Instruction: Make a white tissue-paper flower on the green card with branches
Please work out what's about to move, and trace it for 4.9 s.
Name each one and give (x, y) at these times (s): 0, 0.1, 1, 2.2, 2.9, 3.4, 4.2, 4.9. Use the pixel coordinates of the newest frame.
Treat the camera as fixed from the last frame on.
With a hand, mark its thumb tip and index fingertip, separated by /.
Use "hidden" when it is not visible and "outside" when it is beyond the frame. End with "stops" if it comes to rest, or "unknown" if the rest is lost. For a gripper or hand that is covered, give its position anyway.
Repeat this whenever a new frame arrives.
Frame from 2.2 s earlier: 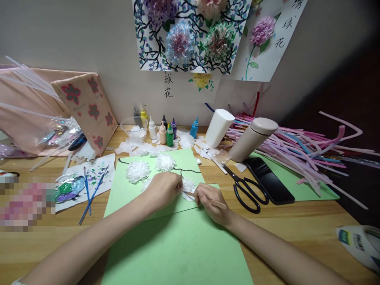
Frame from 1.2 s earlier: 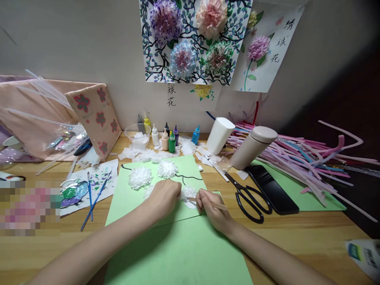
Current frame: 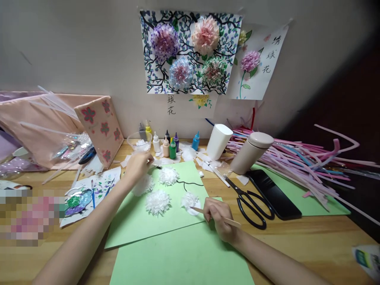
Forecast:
wooden craft stick: (215, 216) (216, 219) (212, 214) (210, 218) (208, 216) (208, 214) (211, 217) (212, 219)
white tissue-paper piece: (156, 161) (157, 162) (190, 212) (188, 204) (189, 203) (188, 203) hidden hidden
left hand: (152, 162)/(153, 163) (153, 161)/(153, 163) (181, 205)/(183, 210) (180, 202)/(178, 209) (179, 202)/(177, 210) (178, 203)/(177, 211) (154, 163)/(152, 163) (152, 165)/(153, 164)
right hand: (210, 206)/(210, 224) (210, 206)/(210, 225) (207, 203)/(207, 222) (204, 208)/(206, 224) (201, 206)/(204, 222) (202, 203)/(204, 220) (205, 209)/(206, 224) (207, 209)/(207, 225)

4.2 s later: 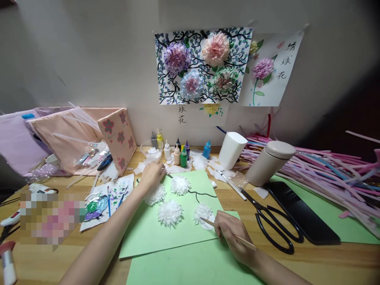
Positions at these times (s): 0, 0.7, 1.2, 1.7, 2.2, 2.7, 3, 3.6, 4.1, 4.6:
white tissue-paper piece: hidden (167, 170) (165, 168) (187, 191) (204, 213) (207, 215) (203, 211) (201, 211) (201, 213) hidden
left hand: (165, 170)/(164, 170) (163, 172)/(164, 172) (161, 165)/(162, 166) (187, 188)/(187, 191) (195, 215)/(194, 222) (201, 213)/(195, 219) (195, 205)/(191, 211) (185, 205)/(188, 213) (185, 207)/(187, 212) (164, 176)/(164, 174)

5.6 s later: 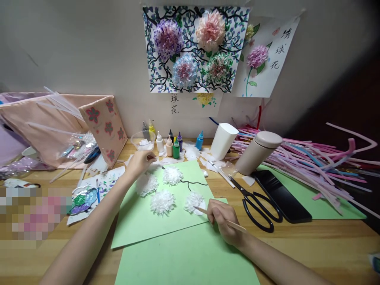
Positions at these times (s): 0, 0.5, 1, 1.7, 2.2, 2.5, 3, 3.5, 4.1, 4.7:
wooden craft stick: (220, 218) (226, 209) (222, 213) (219, 224) (216, 217) (222, 222) (217, 220) (218, 220) (216, 218) (215, 216)
white tissue-paper piece: (157, 162) (196, 195) (199, 197) (178, 193) (193, 219) (193, 208) (195, 205) (195, 201) (191, 199) (191, 199)
left hand: (156, 159)/(156, 160) (196, 189)/(195, 190) (199, 195)/(198, 191) (182, 183)/(180, 187) (189, 211)/(193, 215) (187, 201)/(190, 206) (192, 202)/(194, 208) (187, 196)/(192, 198) (176, 197)/(181, 202) (176, 196)/(179, 201)
right hand: (214, 207)/(214, 225) (213, 194)/(204, 197) (201, 203)/(201, 208) (216, 218)/(210, 234) (211, 205)/(208, 223) (220, 212)/(216, 230) (213, 213)/(211, 229) (211, 210)/(210, 227) (209, 206)/(211, 225) (208, 204)/(210, 222)

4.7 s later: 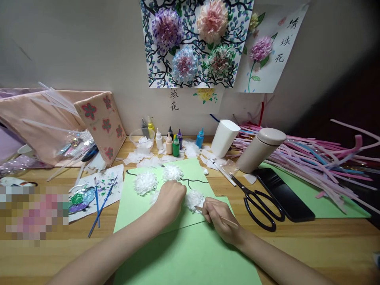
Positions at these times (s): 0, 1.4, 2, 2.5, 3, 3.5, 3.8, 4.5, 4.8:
wooden craft stick: (216, 216) (223, 224) (223, 224) (219, 217) (219, 215) (225, 191) (218, 196) (222, 200) (218, 203)
white tissue-paper piece: hidden (152, 161) (150, 160) (188, 217) (188, 243) (197, 250) (181, 245) (186, 235) (198, 223)
left hand: (175, 195)/(178, 200) (147, 161)/(148, 160) (148, 155)/(148, 156) (188, 208)/(189, 209) (189, 234)/(193, 239) (186, 244)/(193, 253) (177, 236)/(183, 243) (183, 229)/(185, 235) (197, 217)/(198, 221)
right hand: (208, 203)/(210, 222) (218, 214)/(217, 230) (217, 214)/(219, 233) (213, 204)/(213, 226) (211, 201)/(210, 223) (219, 180)/(220, 195) (215, 184)/(215, 200) (214, 186)/(216, 208) (213, 186)/(216, 209)

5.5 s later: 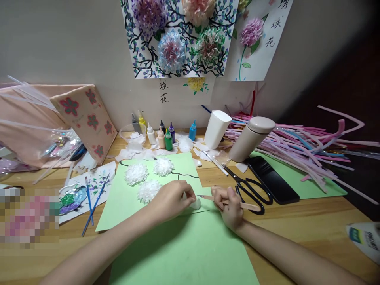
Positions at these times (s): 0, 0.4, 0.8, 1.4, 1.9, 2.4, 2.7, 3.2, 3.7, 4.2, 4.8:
wooden craft stick: (229, 203) (217, 202) (214, 205) (210, 202) stops
white tissue-paper piece: (195, 203) (190, 200) (189, 200) (179, 191) stops
left hand: (191, 198)/(192, 200) (187, 192)/(189, 196) (188, 191)/(189, 195) (167, 183)/(170, 187) stops
right hand: (228, 185)/(225, 210) (211, 187)/(212, 209) (208, 191)/(209, 211) (203, 192)/(204, 210) stops

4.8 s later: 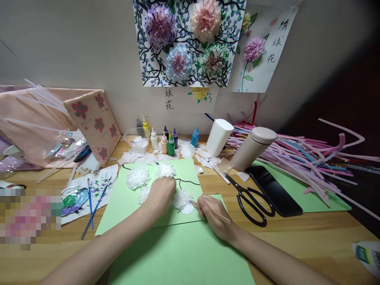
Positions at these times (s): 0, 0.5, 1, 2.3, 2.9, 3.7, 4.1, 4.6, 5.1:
wooden craft stick: (210, 211) (217, 215) (219, 215) (219, 208) (218, 199) (215, 199) stops
white tissue-paper piece: hidden hidden (150, 157) (173, 174) (190, 203) (181, 197) stops
left hand: (167, 190)/(171, 194) (149, 157)/(145, 157) (149, 158)/(147, 158) (177, 173)/(175, 175) (192, 191)/(193, 194) (167, 188)/(172, 193) stops
right hand: (202, 200)/(206, 219) (210, 200)/(211, 221) (212, 201)/(212, 221) (216, 193)/(213, 214) (222, 185)/(221, 206) (211, 184)/(209, 207) (209, 185)/(208, 207) (208, 186)/(208, 208) (206, 187)/(207, 208)

